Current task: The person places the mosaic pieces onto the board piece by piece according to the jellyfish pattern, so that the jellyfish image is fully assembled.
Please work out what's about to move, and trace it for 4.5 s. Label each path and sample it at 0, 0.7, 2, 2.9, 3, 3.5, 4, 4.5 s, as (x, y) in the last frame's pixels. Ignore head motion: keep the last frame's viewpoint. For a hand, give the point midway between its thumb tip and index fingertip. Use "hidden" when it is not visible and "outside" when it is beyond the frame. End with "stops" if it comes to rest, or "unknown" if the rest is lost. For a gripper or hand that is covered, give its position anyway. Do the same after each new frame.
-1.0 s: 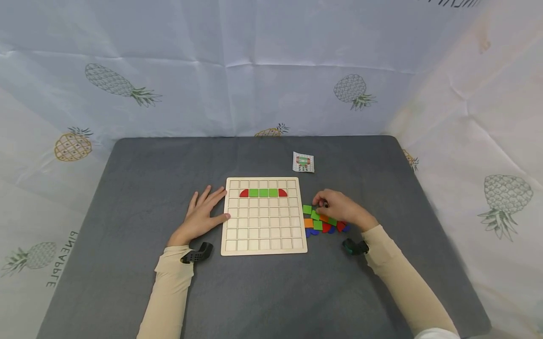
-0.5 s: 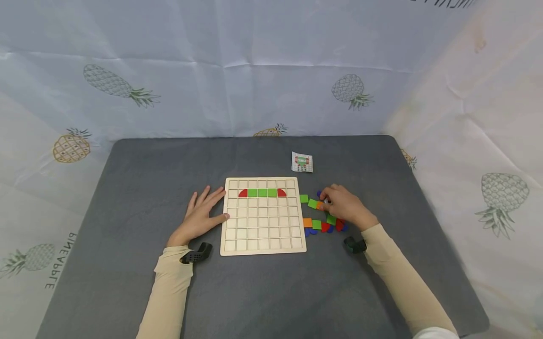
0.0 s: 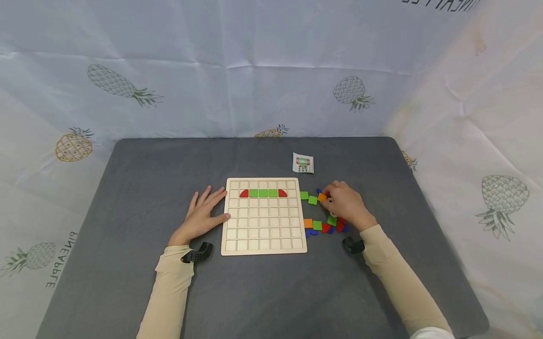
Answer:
orange square tile: (322, 198) (294, 196) (283, 202) stops
orange square tile: (308, 223) (308, 223) (308, 223) (308, 223) (308, 223) (308, 223) (308, 223) (311, 210)
right hand: (323, 200) (293, 200) (282, 204) (296, 206) (299, 208) (309, 221) (307, 225) (310, 216)

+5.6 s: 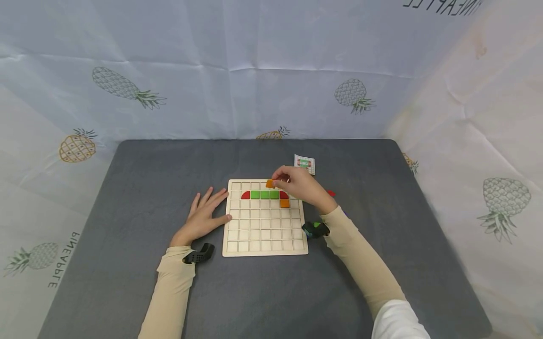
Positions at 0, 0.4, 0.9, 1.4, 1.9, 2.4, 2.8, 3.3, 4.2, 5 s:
orange square tile: (271, 184) (251, 185) (246, 194) (244, 201) stops
round white eye piece: (331, 202) (331, 202) (331, 202) (331, 202) (331, 202) (331, 202) (331, 202) (331, 202) (334, 202) (317, 191)
right hand: (272, 184) (251, 185) (245, 194) (243, 202) (244, 204) (252, 199) (290, 194) (330, 197) (335, 201) (319, 191)

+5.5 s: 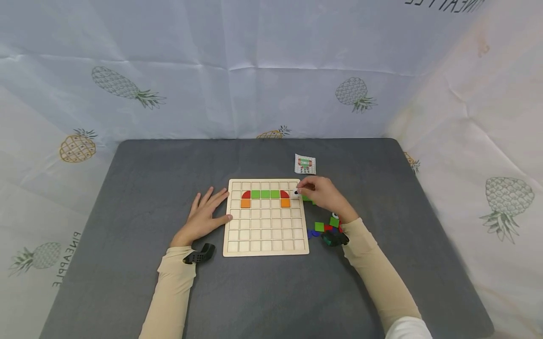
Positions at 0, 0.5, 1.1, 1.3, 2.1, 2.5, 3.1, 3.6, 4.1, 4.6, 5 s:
round white eye piece: (295, 193) (278, 198) (275, 203) stops
right hand: (298, 191) (279, 197) (275, 202) (273, 202) (273, 202) (273, 202) (284, 195) (320, 195) (337, 212) (335, 217) (333, 208)

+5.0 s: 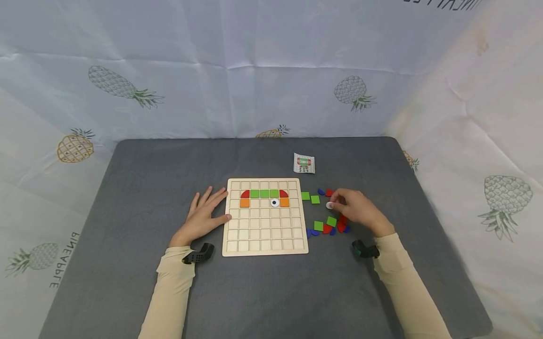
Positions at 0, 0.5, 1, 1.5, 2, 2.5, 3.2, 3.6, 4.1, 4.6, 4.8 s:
round white eye piece: (330, 205) (316, 191) (303, 185) (281, 184) (259, 193) (255, 202) stops
right hand: (332, 207) (318, 191) (303, 184) (282, 183) (259, 192) (254, 200) (253, 203) (251, 207) (257, 198) (294, 184) (309, 180)

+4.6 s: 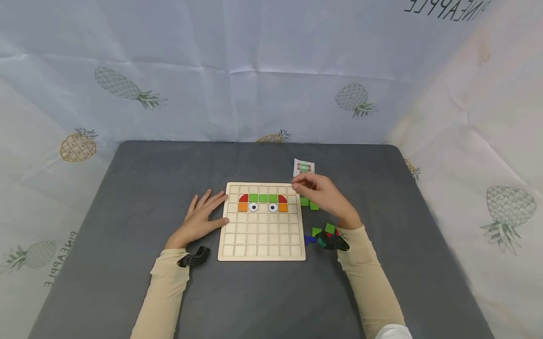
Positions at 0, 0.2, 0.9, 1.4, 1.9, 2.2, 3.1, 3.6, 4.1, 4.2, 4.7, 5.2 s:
red quarter-circle tile: (330, 199) (330, 199) (330, 199) (330, 199) (329, 199) (329, 198) (301, 199) (289, 210) stops
right hand: (292, 188) (308, 184) (323, 183) (333, 190) (331, 200) (330, 201) (299, 205) (287, 214) (287, 216) (287, 215) (288, 212) (291, 206)

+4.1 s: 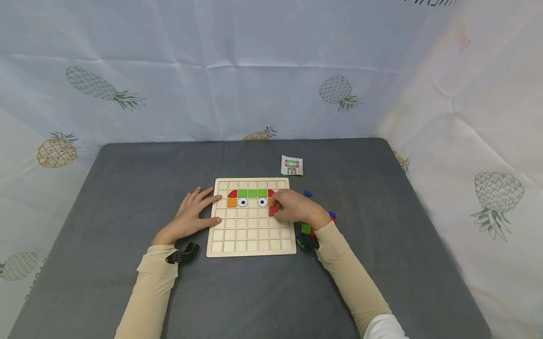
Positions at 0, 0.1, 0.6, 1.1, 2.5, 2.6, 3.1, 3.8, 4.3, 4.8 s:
green square tile: hidden hidden hidden hidden (304, 198) (303, 192) (286, 182) (268, 187) (263, 203) (263, 212)
right hand: (273, 214) (273, 213) (275, 209) (277, 203) (305, 201) (305, 196) (287, 183) (269, 187) (262, 203) (262, 209)

